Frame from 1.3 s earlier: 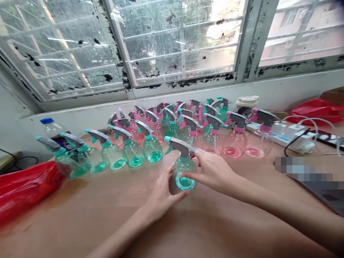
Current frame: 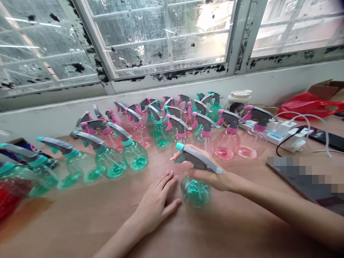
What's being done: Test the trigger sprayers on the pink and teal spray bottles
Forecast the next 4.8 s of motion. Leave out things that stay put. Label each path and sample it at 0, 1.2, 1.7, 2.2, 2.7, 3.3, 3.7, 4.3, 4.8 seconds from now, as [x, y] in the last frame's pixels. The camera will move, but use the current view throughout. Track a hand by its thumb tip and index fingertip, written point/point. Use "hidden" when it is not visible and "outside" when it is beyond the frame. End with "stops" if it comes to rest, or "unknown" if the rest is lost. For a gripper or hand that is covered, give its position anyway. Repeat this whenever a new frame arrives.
right hand: [190, 175]/[179, 162] [187, 171]/[176, 158] [186, 171]/[176, 157] [182, 171]/[182, 162] [183, 169]/[179, 161] [184, 170]/[174, 156] [183, 171]/[175, 155] [181, 170]/[186, 171] [184, 169]/[175, 154]

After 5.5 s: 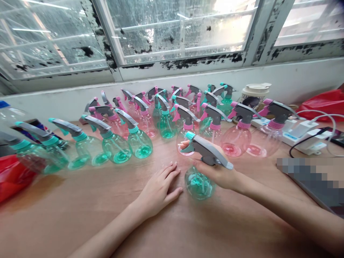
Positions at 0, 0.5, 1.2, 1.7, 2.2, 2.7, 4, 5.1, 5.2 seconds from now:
teal spray bottle: [201, 168] [201, 168] [202, 167] [201, 167] [202, 167] [203, 168] [171, 155] [161, 135] [161, 133]
left hand: [181, 189]/[182, 171] [181, 189]/[181, 170] [181, 189]/[182, 170] [181, 190]/[182, 170] [181, 190]/[182, 171] [181, 189]/[182, 171] [143, 204]/[147, 187] [131, 211]/[136, 192] [130, 211]/[136, 193]
right hand: [191, 160]/[182, 149] [190, 160]/[183, 151] [191, 157]/[181, 147] [191, 157]/[179, 142] [193, 158]/[182, 149] [186, 160]/[194, 161] [166, 170]/[174, 149] [160, 148]/[170, 127] [167, 149]/[172, 131]

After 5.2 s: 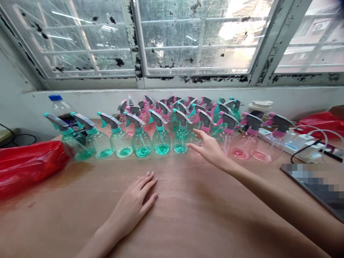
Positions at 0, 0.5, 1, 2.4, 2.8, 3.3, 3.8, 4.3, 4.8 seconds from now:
pink spray bottle: [203, 130] [203, 130] [202, 135] [255, 187] [247, 171] [232, 158] [228, 156] stops
left hand: [156, 194]/[158, 180] [156, 192]/[158, 179] [156, 191]/[158, 179] [250, 223]/[239, 181] [216, 205]/[211, 174] [195, 189]/[196, 168] stops
right hand: [189, 144]/[192, 130] [207, 140]/[211, 130] [198, 137]/[204, 129] [245, 179]/[242, 161] [233, 161]/[229, 152] [219, 150]/[224, 153] [220, 152]/[216, 146] stops

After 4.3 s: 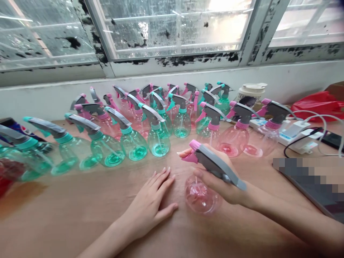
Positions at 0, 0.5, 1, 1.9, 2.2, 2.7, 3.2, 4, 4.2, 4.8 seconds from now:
right hand: [191, 171]/[185, 158] [193, 169]/[187, 160] [194, 166]/[196, 170] [195, 170]/[185, 156] [195, 169]/[188, 159] [192, 166]/[201, 170] [192, 170]/[189, 157] [191, 168]/[196, 164] [191, 165]/[203, 170] [194, 169]/[192, 161]

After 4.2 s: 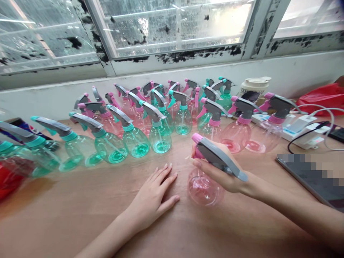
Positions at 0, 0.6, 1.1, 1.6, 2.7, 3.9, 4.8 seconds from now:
pink spray bottle: [206, 172] [207, 172] [207, 172] [207, 173] [205, 173] [188, 138] [184, 128]
right hand: [191, 160]/[204, 164] [194, 164]/[192, 155] [194, 165]/[191, 154] [193, 164]/[192, 155] [188, 177]/[182, 143] [185, 141]/[193, 132] [218, 130]/[223, 126]

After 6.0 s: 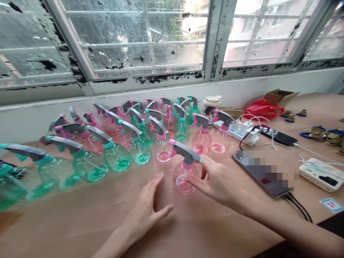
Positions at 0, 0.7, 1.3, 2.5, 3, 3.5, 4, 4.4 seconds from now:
pink spray bottle: [186, 169] [186, 198] [181, 175] [175, 166] stops
left hand: [169, 203]/[164, 176] [192, 223]/[185, 184] [171, 212]/[167, 178] [168, 206]/[167, 180] stops
right hand: [187, 177]/[192, 167] [170, 202]/[173, 179] [169, 166]/[171, 162] [169, 162]/[171, 160] [168, 162]/[165, 156] [166, 161]/[171, 162] [167, 160]/[172, 161] [169, 159]/[167, 152]

